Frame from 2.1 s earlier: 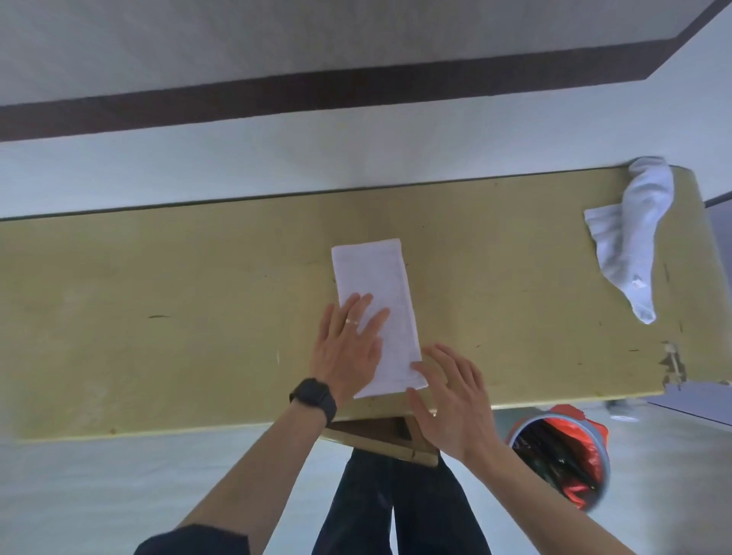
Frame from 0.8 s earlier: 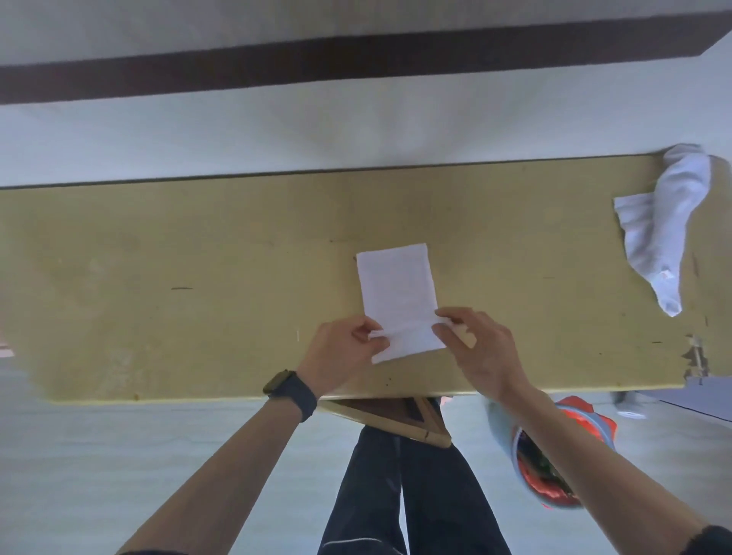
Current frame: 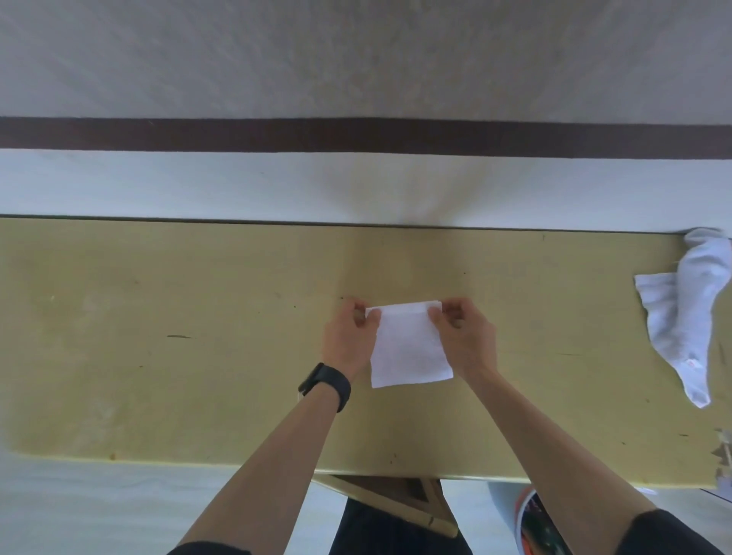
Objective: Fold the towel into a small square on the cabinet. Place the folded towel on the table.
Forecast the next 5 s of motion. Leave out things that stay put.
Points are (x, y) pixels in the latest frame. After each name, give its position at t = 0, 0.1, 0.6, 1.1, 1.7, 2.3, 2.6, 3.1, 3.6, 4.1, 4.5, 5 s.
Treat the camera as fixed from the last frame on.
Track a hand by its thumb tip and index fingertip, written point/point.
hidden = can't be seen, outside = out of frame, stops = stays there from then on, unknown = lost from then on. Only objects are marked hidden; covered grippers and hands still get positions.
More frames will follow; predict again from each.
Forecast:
small white towel: (408, 343) (409, 344) (412, 342) (405, 362) (406, 378) (422, 375) outside hidden hidden hidden hidden hidden
left hand: (373, 309)/(369, 310) (373, 309)/(369, 310) (399, 336)/(400, 302) (387, 364)/(366, 342) (384, 352)/(374, 347) (374, 356)/(372, 347) unknown
right hand: (437, 307)/(439, 306) (436, 305)/(439, 306) (421, 352)/(431, 323) (438, 365)/(461, 339) (438, 370)/(446, 360) (490, 371)/(500, 370) unknown

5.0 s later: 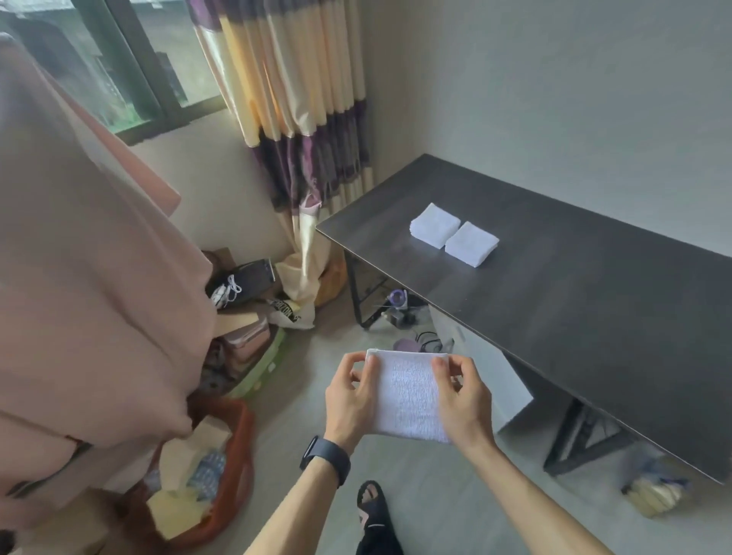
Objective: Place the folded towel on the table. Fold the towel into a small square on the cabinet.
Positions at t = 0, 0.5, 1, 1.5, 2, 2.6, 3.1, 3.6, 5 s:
small white towel: (407, 395) (434, 270) (469, 225) (472, 234) (472, 236) (471, 246) (471, 246) (471, 246) hidden
left hand: (374, 353)/(376, 363) (420, 241)/(420, 251) (461, 203)/(461, 210) (467, 214)/(465, 221) (468, 217)/(464, 216) (470, 236)/(474, 226) (470, 240)/(473, 229) (471, 227)/(478, 220) unknown
right hand: (437, 358)/(438, 366) (462, 255)/(460, 262) (496, 218)/(492, 220) (498, 229)/(495, 234) (496, 232)/(500, 239) (481, 243)/(493, 240) (479, 243)/(490, 243) (495, 235)/(503, 237) unknown

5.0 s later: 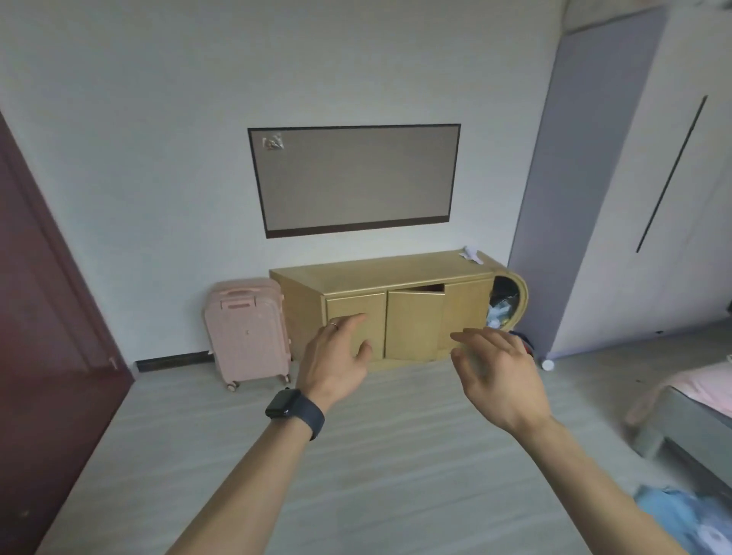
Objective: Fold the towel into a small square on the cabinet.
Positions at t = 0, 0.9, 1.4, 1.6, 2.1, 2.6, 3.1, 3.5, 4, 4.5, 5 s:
small white towel: (470, 254) (470, 254) (470, 254) (470, 254) (470, 254) (470, 254) (468, 247) (456, 239) (443, 240) (436, 241) (428, 229)
left hand: (367, 339)/(367, 311) (430, 237)/(431, 229) (429, 235)/(427, 231) (428, 239)/(427, 237) (440, 247)/(439, 247) (446, 260)/(441, 255) (448, 264)/(444, 262) (454, 231)/(452, 236) (427, 240)/(429, 243) (420, 231)/(417, 237) (413, 228)/(412, 227)
right hand: (460, 351)/(452, 339) (480, 242)/(481, 236) (468, 235)/(468, 233) (464, 240)/(465, 239) (470, 250)/(472, 253) (476, 259)/(478, 259) (470, 255)/(470, 256) (457, 233)/(456, 232) (450, 231)/(449, 231) (451, 228)/(449, 229) (447, 222)/(446, 223)

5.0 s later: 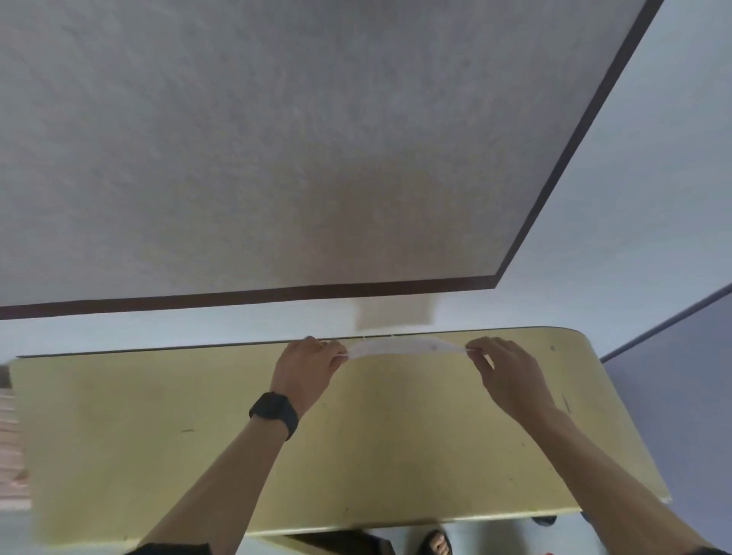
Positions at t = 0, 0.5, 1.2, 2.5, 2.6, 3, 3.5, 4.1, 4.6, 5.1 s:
small white towel: (404, 346) (401, 474) (402, 466) (402, 468) (402, 467) (402, 466) (402, 467) (401, 471) (395, 436) (395, 458)
left hand: (341, 359)/(338, 358) (343, 509)/(346, 508) (352, 435)/(356, 433) (347, 435)/(352, 434) (348, 435)/(353, 434) (350, 431)/(353, 429) (396, 481)/(389, 449) (386, 469)/(374, 441) (387, 439)/(399, 417) (359, 529)/(376, 519)
right hand: (473, 353)/(471, 351) (467, 513)/(464, 516) (453, 435)/(453, 433) (452, 440)/(454, 437) (452, 441)/(455, 438) (453, 435)/(456, 436) (457, 486)/(466, 499) (430, 469)/(442, 442) (418, 507)/(420, 482) (430, 522)/(414, 519)

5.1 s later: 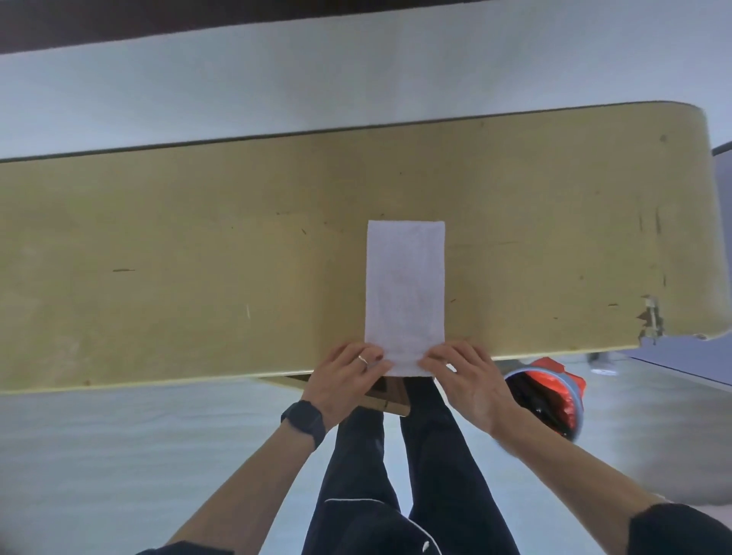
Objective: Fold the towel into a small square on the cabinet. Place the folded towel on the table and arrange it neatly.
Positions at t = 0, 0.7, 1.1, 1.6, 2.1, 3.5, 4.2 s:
small white towel: (405, 298) (406, 261) (406, 259) (414, 259) (405, 279) hidden hidden
left hand: (360, 370)/(381, 362) (375, 225)/(378, 221) (371, 222)/(376, 219) (408, 235)/(403, 219) (383, 256)/(368, 253) unknown
right hand: (446, 365)/(427, 361) (442, 229)/(437, 219) (438, 225)/(432, 218) (456, 259)/(472, 262) (434, 276)/(447, 277) unknown

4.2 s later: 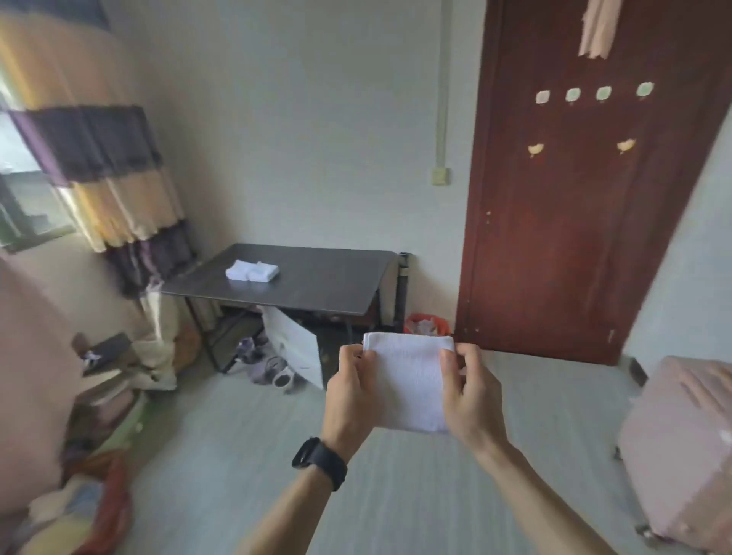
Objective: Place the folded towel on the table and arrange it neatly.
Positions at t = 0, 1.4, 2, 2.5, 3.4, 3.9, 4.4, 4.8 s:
small white towel: (407, 382) (217, 262) (231, 257) (236, 264) stops
left hand: (368, 356)/(367, 365) (201, 255)/(201, 258) (218, 253)/(221, 252) (228, 257)/(229, 259) (233, 267)/(236, 260) (235, 267)/(236, 264) (231, 263)/(227, 261) (231, 265)/(232, 267)
right hand: (446, 353)/(446, 367) (229, 250)/(228, 254) (241, 247)/(241, 251) (247, 257)/(247, 262) (237, 259)/(244, 263) (240, 266)/(248, 264) (258, 263)/(270, 264) (259, 273)/(263, 276)

